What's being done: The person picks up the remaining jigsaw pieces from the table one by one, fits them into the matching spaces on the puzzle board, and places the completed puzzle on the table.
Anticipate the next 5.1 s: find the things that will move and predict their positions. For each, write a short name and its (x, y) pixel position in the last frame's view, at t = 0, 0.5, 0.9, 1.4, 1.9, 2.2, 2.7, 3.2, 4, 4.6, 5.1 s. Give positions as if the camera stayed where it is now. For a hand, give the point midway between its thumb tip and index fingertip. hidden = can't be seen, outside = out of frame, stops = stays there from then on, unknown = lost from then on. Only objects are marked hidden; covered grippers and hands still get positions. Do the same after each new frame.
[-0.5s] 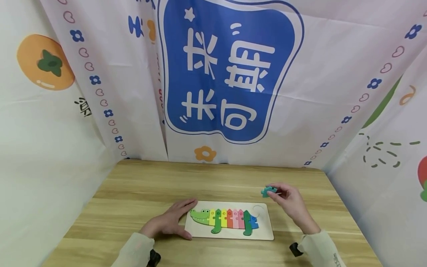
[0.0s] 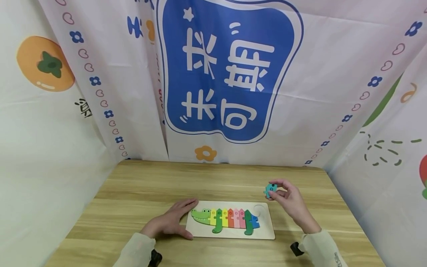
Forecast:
teal jigsaw piece: (270, 191) (269, 193) (265, 199) (260, 215) (263, 218) stops
dark blue jigsaw tail piece: hidden hidden (281, 197) (281, 197) (281, 197) (281, 197) (281, 197) (281, 197) (280, 201) (284, 195) (276, 189)
right hand: (263, 187) (261, 190) (258, 195) (253, 211) (255, 215) (256, 216) (256, 217) (257, 209) (273, 200) (274, 193) (268, 184)

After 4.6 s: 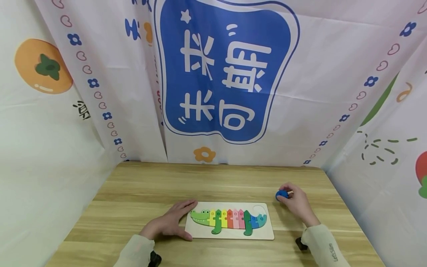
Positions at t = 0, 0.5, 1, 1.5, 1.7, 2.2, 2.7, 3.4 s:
dark blue jigsaw tail piece: (282, 195) (275, 188) (272, 189) (271, 187) (271, 188) (269, 188) (264, 199) (259, 208)
right hand: (273, 193) (267, 184) (266, 184) (265, 184) (264, 185) (262, 188) (258, 195) (253, 204)

